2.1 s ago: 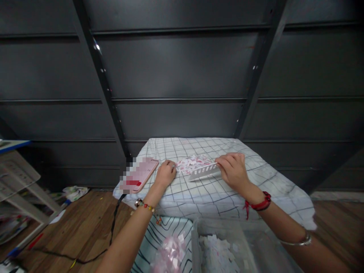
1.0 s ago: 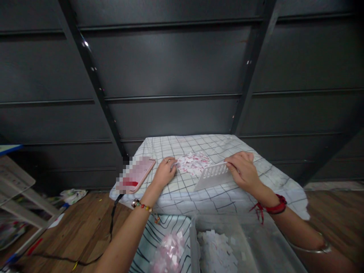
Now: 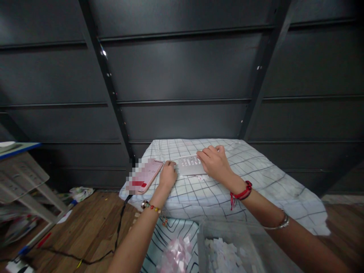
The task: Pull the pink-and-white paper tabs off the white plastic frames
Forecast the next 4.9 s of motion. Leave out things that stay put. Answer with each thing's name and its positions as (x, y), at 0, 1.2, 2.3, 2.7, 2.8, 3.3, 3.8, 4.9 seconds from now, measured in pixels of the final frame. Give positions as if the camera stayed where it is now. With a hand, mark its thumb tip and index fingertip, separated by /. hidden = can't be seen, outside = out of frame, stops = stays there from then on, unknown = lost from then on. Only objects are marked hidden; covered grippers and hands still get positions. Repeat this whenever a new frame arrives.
white slotted plastic frame: (192, 165) (192, 165) (191, 166) (190, 169) (189, 170) (205, 173) (195, 172) (195, 175)
right hand: (201, 156)/(199, 157) (202, 159)/(199, 159) (201, 159)/(199, 160) (200, 161)/(198, 161) (199, 162)/(196, 162) (215, 165)/(213, 164) (207, 165)/(204, 165) (206, 167)/(203, 168)

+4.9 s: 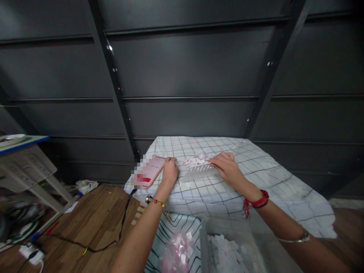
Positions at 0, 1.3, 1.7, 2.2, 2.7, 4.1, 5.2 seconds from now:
white slotted plastic frame: (200, 172) (208, 171) (229, 185) (231, 184) (241, 170) (239, 170) (249, 178)
right hand: (211, 164)/(208, 165) (219, 160)/(215, 162) (241, 172)/(236, 173) (248, 176)/(243, 178) (259, 167)/(253, 165) (256, 165)/(249, 164) (269, 174)/(261, 172)

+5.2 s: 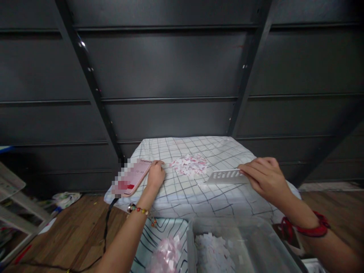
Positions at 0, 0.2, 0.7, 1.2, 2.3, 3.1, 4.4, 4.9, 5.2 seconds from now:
white slotted plastic frame: (227, 177) (229, 175) (229, 172) (221, 174) (231, 166) (215, 169) (211, 173) (216, 174) (215, 175)
right hand: (244, 171)/(238, 169) (245, 170)/(240, 169) (245, 167)/(239, 164) (238, 170)/(233, 169) (245, 163)/(242, 162) (228, 165)/(225, 163) (225, 167)/(221, 167) (230, 168)/(225, 168) (231, 170)/(226, 170)

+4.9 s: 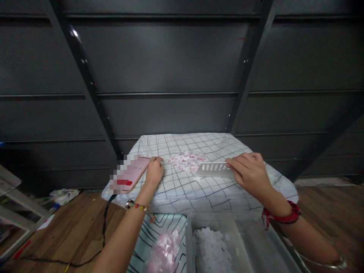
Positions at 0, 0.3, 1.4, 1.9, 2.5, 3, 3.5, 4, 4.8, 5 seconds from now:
white slotted plastic frame: (215, 170) (214, 171) (228, 180) (211, 155) (208, 148) (197, 161) (195, 163) (195, 163) (195, 162) (200, 164)
right hand: (229, 164)/(224, 164) (230, 166)/(225, 166) (244, 170)/(241, 171) (223, 148)/(221, 148) (221, 144)/(218, 141) (210, 152)/(206, 150) (206, 154)/(204, 154) (207, 154)/(204, 154) (209, 154)/(205, 154) (212, 153)/(209, 154)

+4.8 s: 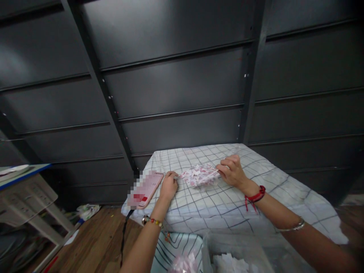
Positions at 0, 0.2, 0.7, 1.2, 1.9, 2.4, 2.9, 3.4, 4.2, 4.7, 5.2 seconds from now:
white slotted plastic frame: (206, 177) (210, 179) (212, 180) (209, 179) (207, 180) (201, 179) (205, 181) (224, 189) (202, 191) (181, 213) (201, 183)
left hand: (172, 182)/(180, 177) (172, 182)/(179, 176) (172, 182)/(179, 177) (172, 183)/(179, 177) (172, 182)/(179, 177) (172, 182)/(179, 177) (172, 182)/(179, 176) (173, 182)/(180, 176) (169, 178)/(176, 173) (168, 193)/(174, 185) (168, 188)/(174, 184)
right hand: (219, 168)/(215, 169) (222, 168)/(218, 168) (225, 171)/(222, 170) (220, 171)/(218, 170) (218, 172)/(216, 172) (212, 171)/(210, 170) (217, 173)/(214, 173) (236, 186)/(234, 183) (214, 190)/(211, 187) (196, 214)/(192, 207) (209, 177)/(208, 174)

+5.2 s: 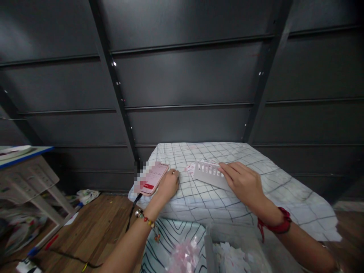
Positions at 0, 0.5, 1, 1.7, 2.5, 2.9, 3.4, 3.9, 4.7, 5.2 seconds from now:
white slotted plastic frame: (212, 174) (196, 165) (191, 166) (193, 170) (189, 173) (192, 191) (206, 172) (208, 177) (228, 152) (225, 158)
left hand: (175, 178)/(180, 174) (175, 178)/(180, 175) (175, 178)/(179, 175) (172, 178)/(177, 174) (167, 178)/(174, 170) (167, 177)/(174, 172) (183, 180)/(184, 174) (185, 181)/(184, 174) (186, 169)/(183, 161) (185, 166)/(182, 161)
right hand: (221, 169)/(219, 166) (202, 159)/(201, 159) (196, 157)/(197, 161) (199, 162)/(199, 162) (198, 169)/(196, 168) (203, 182)/(200, 181) (217, 166)/(215, 164) (223, 175)/(220, 169) (243, 154)/(240, 151) (240, 157)/(236, 154)

